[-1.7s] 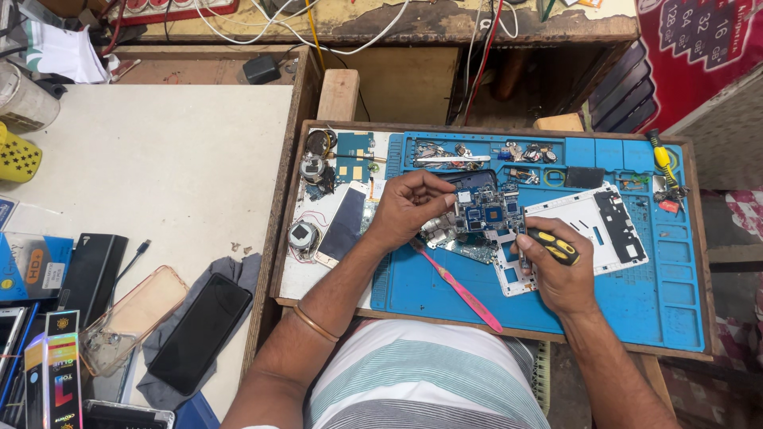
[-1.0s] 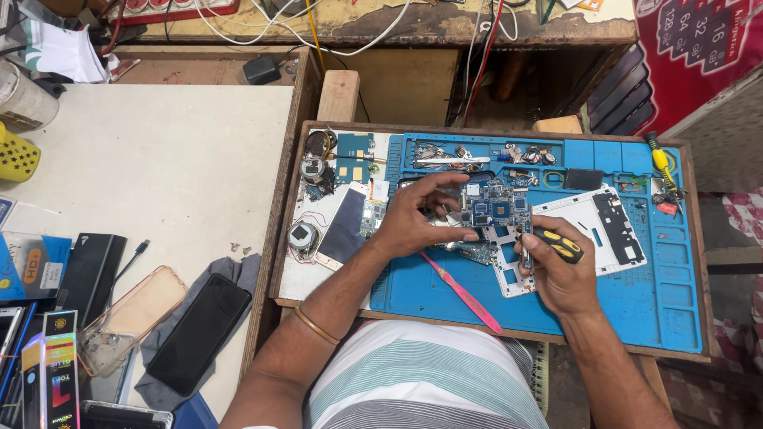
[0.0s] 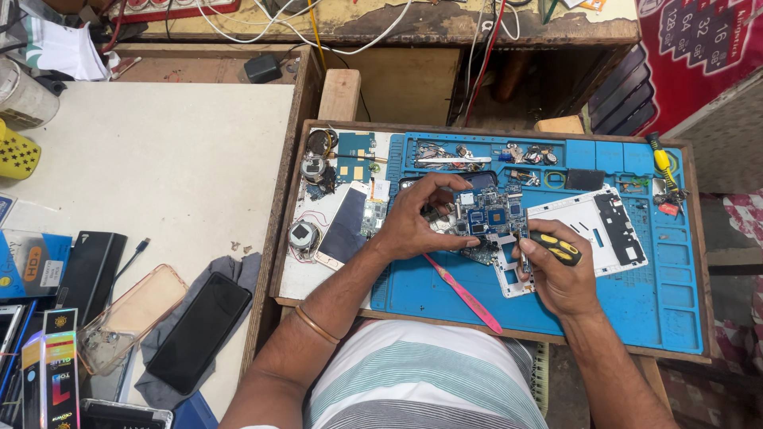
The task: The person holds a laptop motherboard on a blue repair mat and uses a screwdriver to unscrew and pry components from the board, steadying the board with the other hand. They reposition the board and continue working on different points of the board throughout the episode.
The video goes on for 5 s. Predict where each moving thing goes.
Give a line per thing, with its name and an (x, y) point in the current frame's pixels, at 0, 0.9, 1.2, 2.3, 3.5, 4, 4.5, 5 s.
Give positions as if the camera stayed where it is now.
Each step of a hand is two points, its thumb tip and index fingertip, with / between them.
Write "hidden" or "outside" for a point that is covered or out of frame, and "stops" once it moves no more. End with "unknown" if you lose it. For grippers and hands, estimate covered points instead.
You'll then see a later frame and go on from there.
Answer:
blue circuit board: (491, 216) (486, 221) (483, 224) (476, 233) (494, 216) stops
black and yellow screwdriver: (548, 243) (545, 247) (540, 250) (535, 253) (549, 244) stops
left hand: (470, 246)/(462, 190) (474, 260)/(476, 192) (474, 262)/(479, 191) (473, 267)/(486, 200) (476, 243)/(466, 187) stops
right hand: (527, 243)/(521, 228) (521, 250)/(517, 232) (518, 252)/(512, 235) (513, 258)/(507, 242) (526, 247)/(522, 229) stops

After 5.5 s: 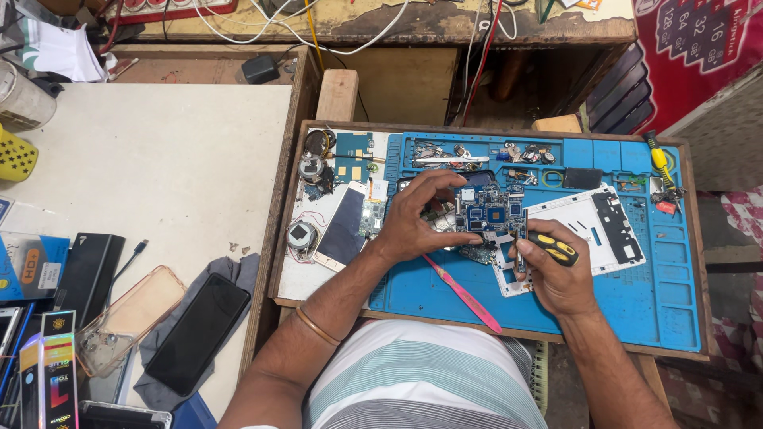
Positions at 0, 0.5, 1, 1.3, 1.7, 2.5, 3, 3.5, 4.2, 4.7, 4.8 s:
black and yellow screwdriver: (547, 243) (546, 245) (546, 244) (546, 244) (546, 244) (546, 245) (546, 244) (547, 245) (517, 264) stops
right hand: (524, 244)/(519, 228) (524, 246)/(518, 229) (523, 246)/(518, 228) (523, 245)/(518, 228) (524, 245)/(518, 228) (522, 245)/(517, 229) (523, 246)/(518, 229) (526, 245)/(518, 229) (501, 264)/(509, 241) stops

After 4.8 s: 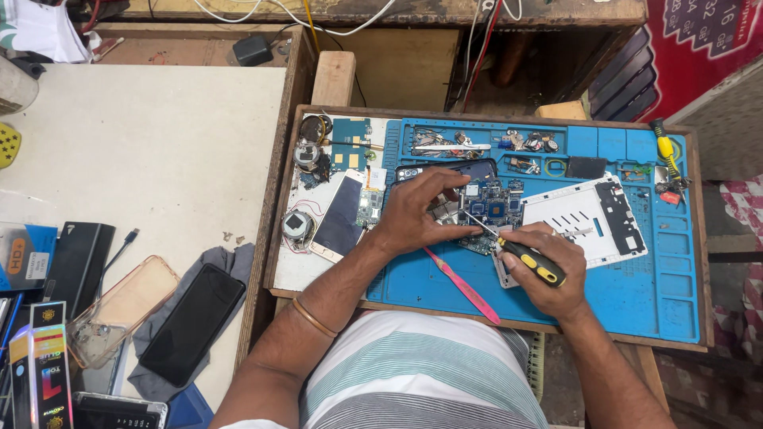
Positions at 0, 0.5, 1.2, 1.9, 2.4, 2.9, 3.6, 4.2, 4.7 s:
blue circuit board: (489, 206) (486, 194) (486, 194) (494, 209) (496, 209) (496, 209) (495, 208) (486, 188) (487, 193)
black and yellow screwdriver: (520, 251) (558, 234) (570, 228) (522, 248) (528, 252) (529, 248) (524, 247) (570, 232) (592, 217)
left hand: (475, 234)/(468, 178) (470, 224)/(456, 167) (471, 224)/(454, 168) (477, 235)/(474, 181) (479, 236)/(473, 180) (480, 237)/(473, 180) (478, 235)/(471, 180) (471, 220)/(450, 165) (471, 225)/(455, 169)
right hand: (506, 255)/(507, 230) (546, 235)/(547, 211) (563, 228)/(562, 206) (508, 251)/(511, 227) (516, 254)/(516, 233) (514, 251)/(517, 227) (515, 250)/(514, 228) (559, 233)/(559, 211) (578, 217)/(580, 196)

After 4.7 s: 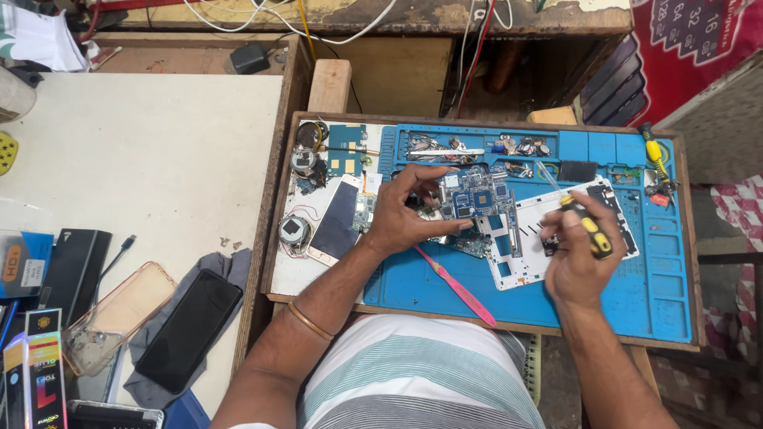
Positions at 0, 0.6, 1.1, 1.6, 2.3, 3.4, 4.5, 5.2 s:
black and yellow screwdriver: (581, 218) (534, 238) stops
right hand: (567, 218)/(568, 199) (515, 237)/(512, 218) (520, 239)/(512, 224) stops

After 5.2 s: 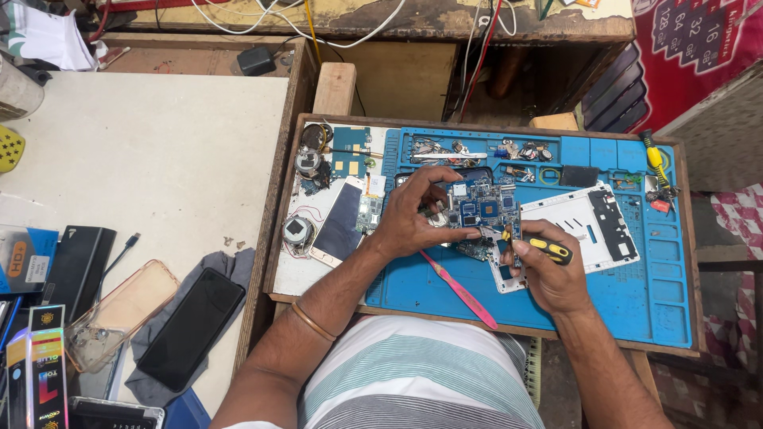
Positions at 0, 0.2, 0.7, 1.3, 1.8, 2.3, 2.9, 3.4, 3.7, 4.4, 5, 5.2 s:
blue circuit board: (485, 207) (485, 208) (485, 200) (485, 207) (485, 211) (486, 208) (487, 211) (486, 210) (477, 193) (480, 196) (480, 198) (484, 200)
black and yellow screwdriver: (534, 243) (534, 243) (532, 240) (513, 257) (510, 259) (512, 255) (517, 254) (508, 262) (555, 238) (565, 237) (539, 240) (541, 238)
right hand: (520, 244)/(511, 230) (521, 245)/(511, 229) (511, 239)/(513, 221) (498, 259)/(507, 235) (496, 262)/(502, 238) (498, 259)/(503, 234) (501, 260)/(503, 235) (499, 266)/(497, 243) (541, 239)/(546, 218) (557, 236)/(560, 215) (519, 241)/(520, 219) (519, 238)/(521, 217)

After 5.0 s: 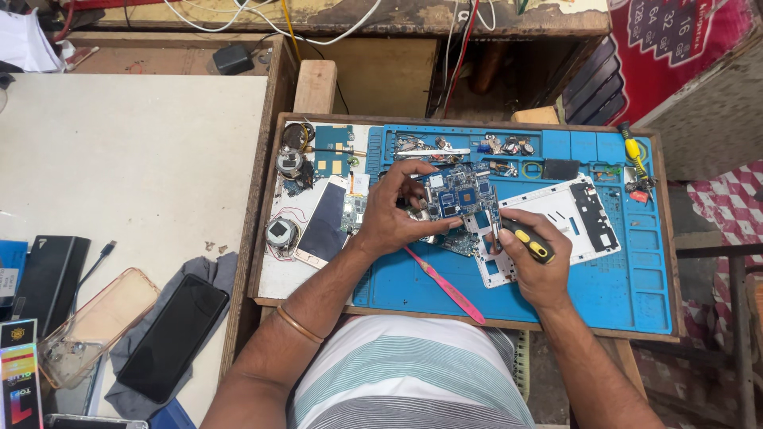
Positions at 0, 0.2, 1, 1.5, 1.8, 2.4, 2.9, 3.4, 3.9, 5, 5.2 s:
blue circuit board: (463, 194) (466, 196) (467, 198) (462, 201) (461, 203) (466, 196) (465, 196) (464, 197) (482, 213) (455, 196) (456, 194)
black and yellow screwdriver: (521, 234) (523, 232) (525, 231) (521, 234) (520, 234) (522, 231) (522, 232) (524, 232) (547, 213) (573, 212) (534, 238)
left hand: (452, 226)/(431, 171) (454, 227)/(434, 172) (456, 229)/(438, 173) (457, 239)/(446, 174) (458, 244)/(452, 174) (455, 227)/(436, 169) (454, 227)/(436, 171) (454, 228)/(433, 173) (458, 241)/(444, 209) (456, 238)/(446, 163) (455, 235)/(444, 161)
right hand: (502, 235)/(502, 213) (502, 233)/(503, 212) (503, 232)/(505, 210) (500, 235)/(500, 213) (499, 237)/(500, 215) (501, 234)/(502, 213) (500, 234)/(502, 212) (501, 234)/(504, 212) (532, 215)/(537, 195) (555, 213)/(568, 194) (523, 235)/(531, 215)

